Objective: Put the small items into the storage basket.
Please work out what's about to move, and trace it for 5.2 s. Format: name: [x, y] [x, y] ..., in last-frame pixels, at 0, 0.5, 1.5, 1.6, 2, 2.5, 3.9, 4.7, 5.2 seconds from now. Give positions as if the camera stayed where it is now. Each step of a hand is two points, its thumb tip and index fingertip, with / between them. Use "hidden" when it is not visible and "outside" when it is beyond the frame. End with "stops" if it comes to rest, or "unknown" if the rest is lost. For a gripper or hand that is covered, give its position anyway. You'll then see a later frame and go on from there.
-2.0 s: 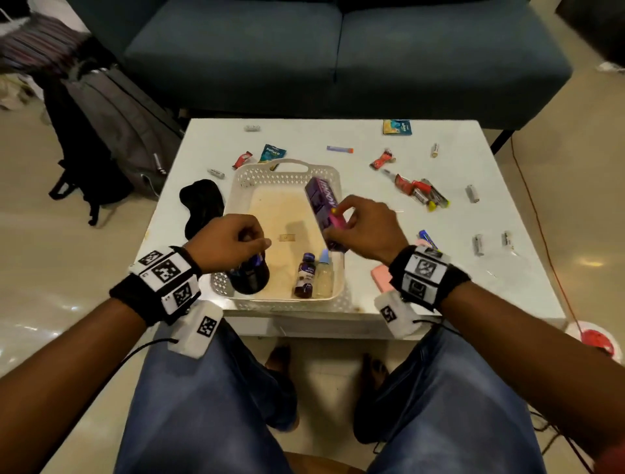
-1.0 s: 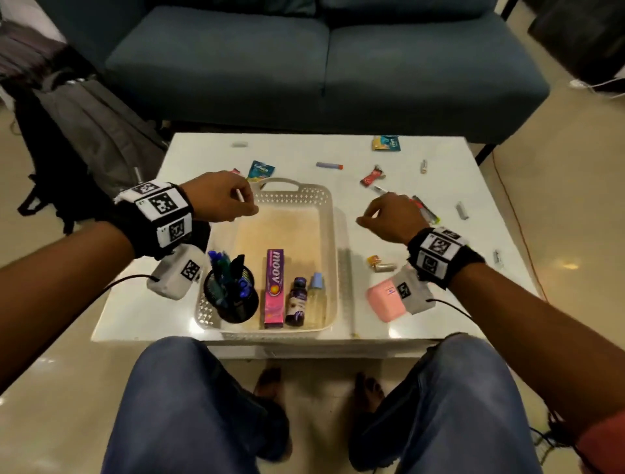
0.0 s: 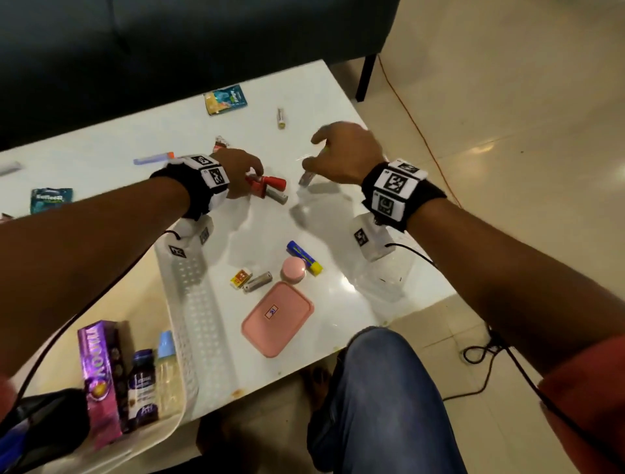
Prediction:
yellow-tipped metal stapler: [308, 177] [325, 164] [282, 258] [280, 257] [236, 247] [207, 267] [110, 301] [132, 257] [67, 305]
blue glue stick with yellow cap: [304, 257] [304, 257] [235, 243] [235, 249] [174, 231] [27, 261] outside [117, 315] [151, 317]
small round pink container: [293, 269] [293, 269] [290, 272] [288, 271] hidden hidden [136, 310] [164, 309] [164, 309]
left hand: [251, 185]/[258, 172] [291, 253]/[304, 245] [221, 251]/[246, 223] [225, 255]/[247, 230] [164, 248]/[190, 246] [42, 280]/[61, 272] outside [120, 316]/[125, 301] outside
right hand: [301, 161]/[314, 145] [323, 149]/[319, 120] [290, 293]/[275, 264] [287, 287]/[280, 266] [239, 267]/[232, 260] [225, 293]/[218, 279] [129, 326]/[110, 299] [121, 267]/[127, 247] [39, 300]/[63, 277]

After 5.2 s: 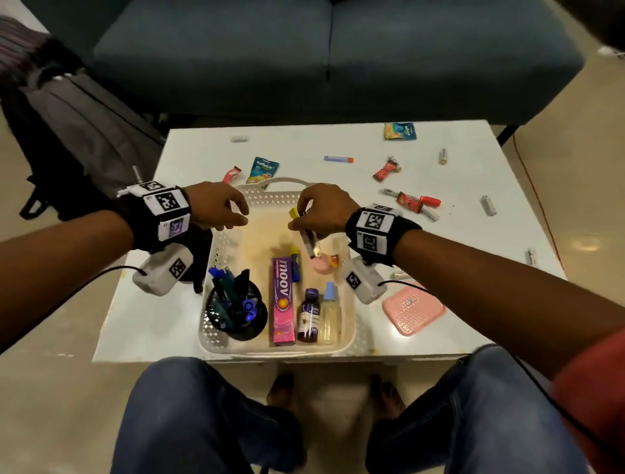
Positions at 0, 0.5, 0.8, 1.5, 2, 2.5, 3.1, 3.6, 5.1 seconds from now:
yellow-tipped metal stapler: [306, 235] [268, 272] [281, 272] [292, 270] stops
marker with red cap: [412, 197] [412, 197] [412, 197] [412, 197] [412, 197] [412, 197] [444, 204] [489, 169] [401, 195]
blue lead case with orange cap: [339, 158] [339, 158] [339, 158] [339, 158] [339, 158] [339, 158] [339, 158] [339, 158] [358, 143]
white perforated storage basket: [281, 266] [282, 266] [288, 269] [306, 275] [297, 274] stops
left hand: [247, 219]/[246, 215] [212, 273]/[213, 249] [220, 276]/[222, 251] [234, 278]/[243, 253] [222, 259]/[226, 242] [376, 191]/[373, 182] [413, 218]/[413, 210] [415, 218]/[413, 210] [356, 148]/[354, 142]
right hand: [288, 225]/[300, 217] [247, 260]/[263, 246] [260, 259]/[278, 240] [329, 188]/[344, 186] [458, 197]/[465, 204] [427, 197]/[430, 187] [460, 215]/[468, 215] [508, 137]/[497, 138] [400, 195]/[411, 184]

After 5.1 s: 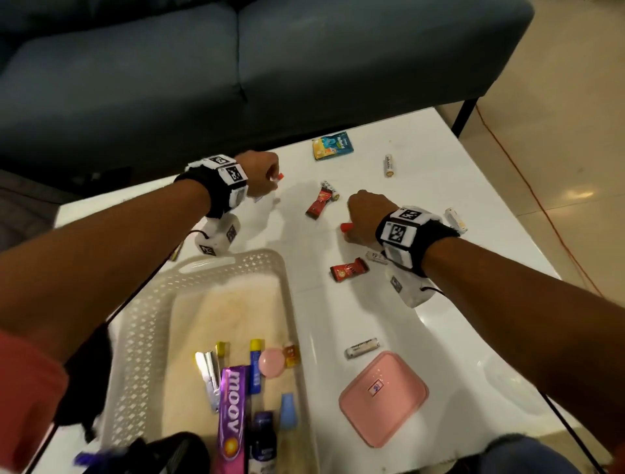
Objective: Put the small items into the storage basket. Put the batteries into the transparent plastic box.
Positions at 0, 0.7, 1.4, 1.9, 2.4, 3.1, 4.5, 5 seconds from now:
marker with red cap: [348, 228] [310, 250] [288, 279] [167, 328] outside outside [152, 472] [152, 472]
blue lead case with orange cap: [277, 177] [137, 365] [177, 376] hidden hidden hidden [177, 400] [177, 400]
left hand: [276, 185]/[271, 179] [147, 356]/[150, 334] [183, 398]/[184, 372] [60, 412]/[96, 392] outside/[118, 431] outside [86, 294]/[98, 277] [92, 281]/[89, 277]
right hand: [344, 231]/[356, 213] [291, 270]/[305, 256] [283, 301]/[288, 282] [130, 363]/[161, 350] outside/[61, 471] outside [116, 290]/[123, 278] [134, 293]/[145, 277]

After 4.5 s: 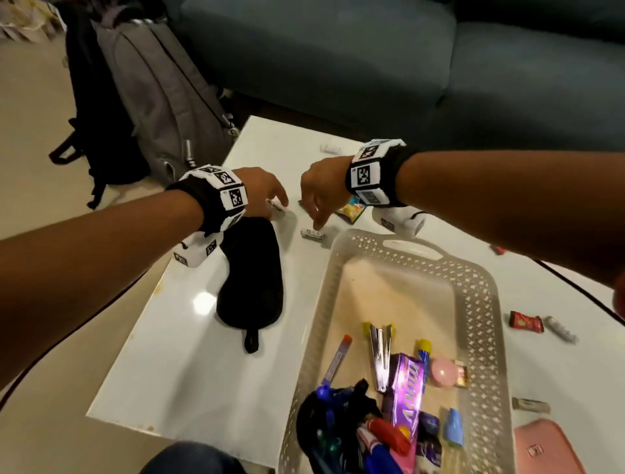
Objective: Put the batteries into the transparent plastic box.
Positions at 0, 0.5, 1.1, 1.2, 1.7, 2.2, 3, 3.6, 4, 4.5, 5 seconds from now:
white battery: [276, 205] [282, 200] [299, 176] [292, 170] [293, 187] [286, 176] hidden hidden hidden hidden hidden
white battery: [312, 235] [313, 232] [303, 174] [297, 173] hidden hidden hidden hidden hidden hidden hidden
white battery: [560, 329] [560, 329] [560, 329] [560, 329] [560, 329] [560, 329] [560, 329] [561, 333] [613, 363] hidden hidden
white battery: [531, 405] [531, 405] [531, 405] [531, 405] [531, 405] [531, 405] [531, 405] [531, 405] [531, 405] [531, 405] [548, 382]
bunch of white batteries: hidden hidden hidden hidden hidden hidden [587, 283] [597, 387] [605, 415] [576, 411] [550, 411]
left hand: [281, 214]/[288, 203] [283, 204]/[279, 199] [295, 182]/[314, 165] [287, 179]/[304, 163] [297, 168]/[310, 175] [294, 148]/[299, 159] outside/[606, 274] outside [620, 380]/outside [584, 362]/[611, 406] [567, 367]/[576, 400]
right hand: [315, 226]/[319, 217] [312, 235]/[322, 225] [294, 148]/[307, 164] [298, 142]/[312, 156] [338, 159]/[322, 138] [321, 144]/[317, 136] [594, 282]/[575, 275] [571, 351]/[566, 333] outside/[624, 367] [601, 401]/[602, 400] [552, 392]/[552, 393]

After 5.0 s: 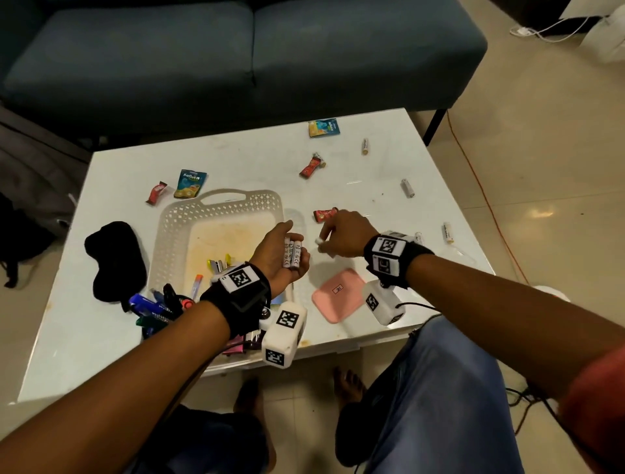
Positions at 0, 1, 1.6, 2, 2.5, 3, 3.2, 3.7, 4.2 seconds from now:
white battery: [407, 188] [407, 188] [407, 188] [411, 190] [406, 202] [338, 191] [327, 187] [324, 186] hidden
bunch of white batteries: [292, 253] [352, 254] [395, 201] [402, 174] [409, 190] [337, 171] [324, 166] [319, 166] [227, 177]
left hand: [294, 223]/[300, 239] [364, 233]/[358, 241] [414, 217]/[406, 213] [423, 181]/[411, 188] [414, 201]/[405, 207] [343, 181]/[341, 189] [331, 176]/[328, 180] [329, 173]/[328, 177] [245, 181]/[246, 188]
right hand: [318, 246]/[323, 247] [406, 245]/[420, 236] [459, 214]/[459, 221] [446, 230]/[445, 224] [447, 225]/[446, 229] [402, 169]/[398, 178] [372, 137]/[377, 135] [366, 167]/[372, 157] [347, 197]/[346, 204]

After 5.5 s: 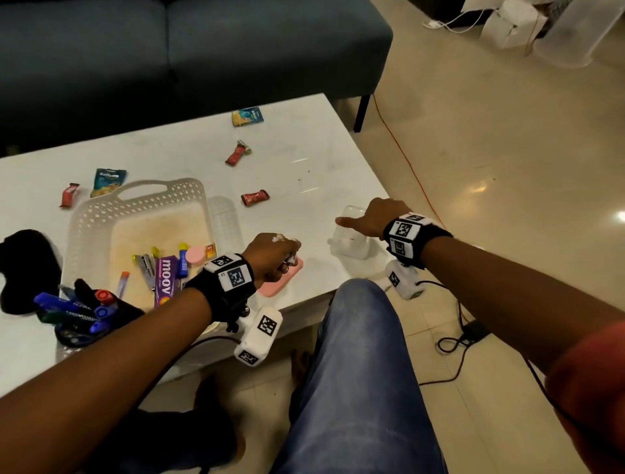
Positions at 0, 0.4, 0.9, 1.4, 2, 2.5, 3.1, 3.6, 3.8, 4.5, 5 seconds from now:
transparent plastic box: [353, 233] [338, 228] [329, 224] [337, 234] [337, 234] [337, 234] [333, 237] [329, 249] stops
bunch of white batteries: [285, 249] [269, 247] [272, 246] [289, 233] [277, 234] [281, 235] [284, 233] [323, 220] [326, 224] [328, 221] [327, 242]
left hand: [296, 247]/[293, 251] [281, 241]/[278, 247] [283, 240]/[279, 246] [300, 229]/[295, 235] [289, 230]/[285, 235] [293, 231]/[289, 237] [299, 231]/[296, 236] [328, 227]/[323, 225] [330, 234]/[324, 226] [334, 228]/[335, 219] [325, 224]/[331, 216]
right hand: [338, 218]/[372, 216] [319, 232]/[346, 215] [343, 210]/[348, 223] [348, 197]/[348, 200] [345, 241]/[331, 234] [340, 222]/[325, 226] [339, 219]/[336, 214] [332, 223]/[328, 216] [331, 222]/[329, 218] [343, 221]/[337, 222] [342, 219]/[335, 210]

